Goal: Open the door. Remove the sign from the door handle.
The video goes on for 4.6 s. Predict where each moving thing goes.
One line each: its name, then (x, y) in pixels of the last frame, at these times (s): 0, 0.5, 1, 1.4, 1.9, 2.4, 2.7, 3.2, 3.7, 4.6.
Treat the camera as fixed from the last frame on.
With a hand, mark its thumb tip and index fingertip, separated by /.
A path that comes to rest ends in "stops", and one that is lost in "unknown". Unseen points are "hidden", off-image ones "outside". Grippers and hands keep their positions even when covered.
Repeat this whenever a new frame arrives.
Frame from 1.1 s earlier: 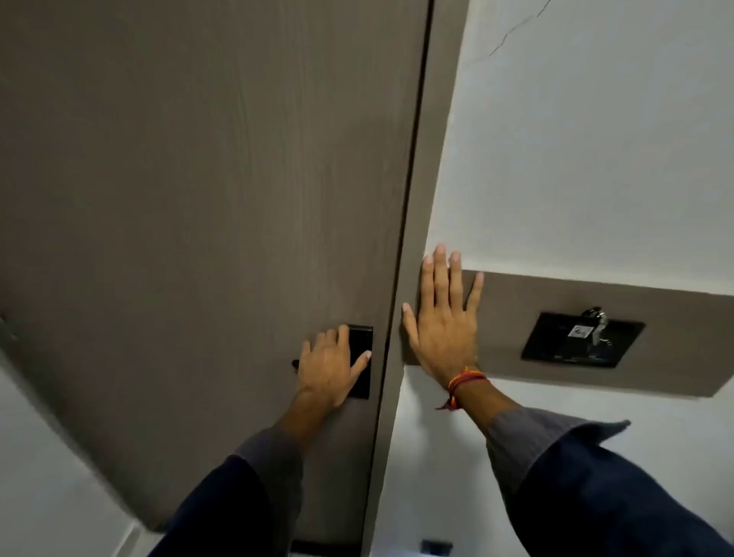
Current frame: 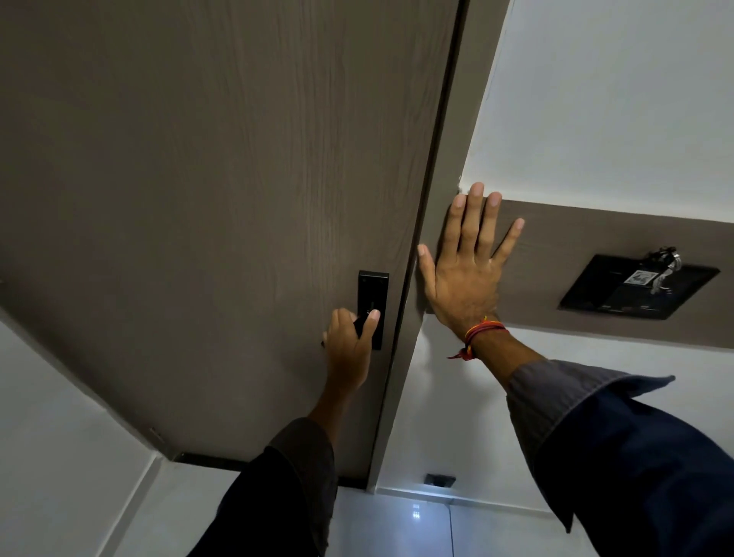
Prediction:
brown wooden door with black handle: (235, 224) (221, 237) (208, 238) (208, 275) (180, 317) (148, 346) (143, 357) (134, 342) (88, 273) (88, 273)
left hand: (370, 314)/(359, 331) (365, 336)/(353, 350) (368, 365)/(334, 375) (368, 407)/(309, 415) (326, 470)/(268, 460) (293, 523)/(229, 506) (289, 535)/(222, 516) (292, 545)/(213, 507) (523, 444)/(441, 357) outside
right hand: (422, 240)/(471, 198) (430, 262)/(466, 214) (433, 279)/(462, 226) (447, 301)/(470, 243) (449, 318)/(460, 255) (428, 333)/(434, 272) (319, 415)/(312, 381) (284, 390)/(269, 386) (419, 313)/(416, 330) outside

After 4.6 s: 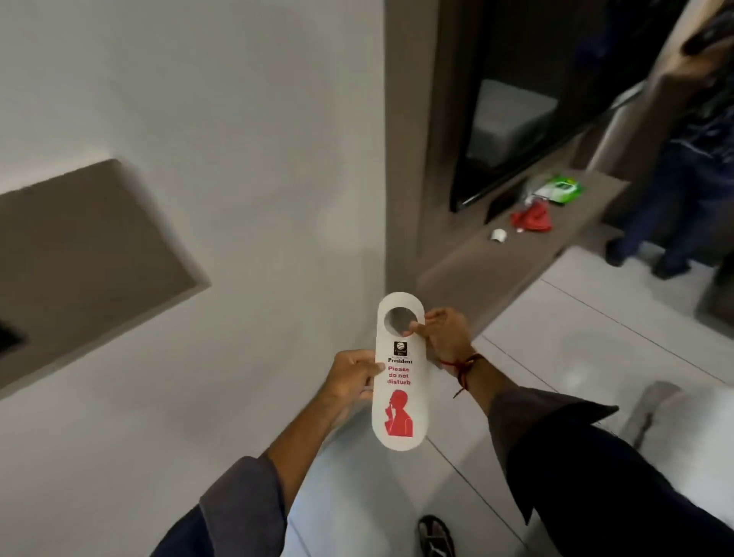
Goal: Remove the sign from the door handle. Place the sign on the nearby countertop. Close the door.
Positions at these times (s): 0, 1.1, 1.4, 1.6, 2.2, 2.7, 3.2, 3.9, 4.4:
white do-not-disturb hanger sign: (400, 372) (459, 292) (461, 286) (461, 291) hidden hidden hidden hidden hidden
left hand: (382, 369)/(388, 365) (444, 297)/(436, 301) (423, 292)/(416, 290) (365, 300)/(358, 285) outside unknown
right hand: (411, 330)/(424, 325) (463, 323)/(465, 297) (442, 303)/(446, 289) (377, 298)/(375, 289) outside unknown

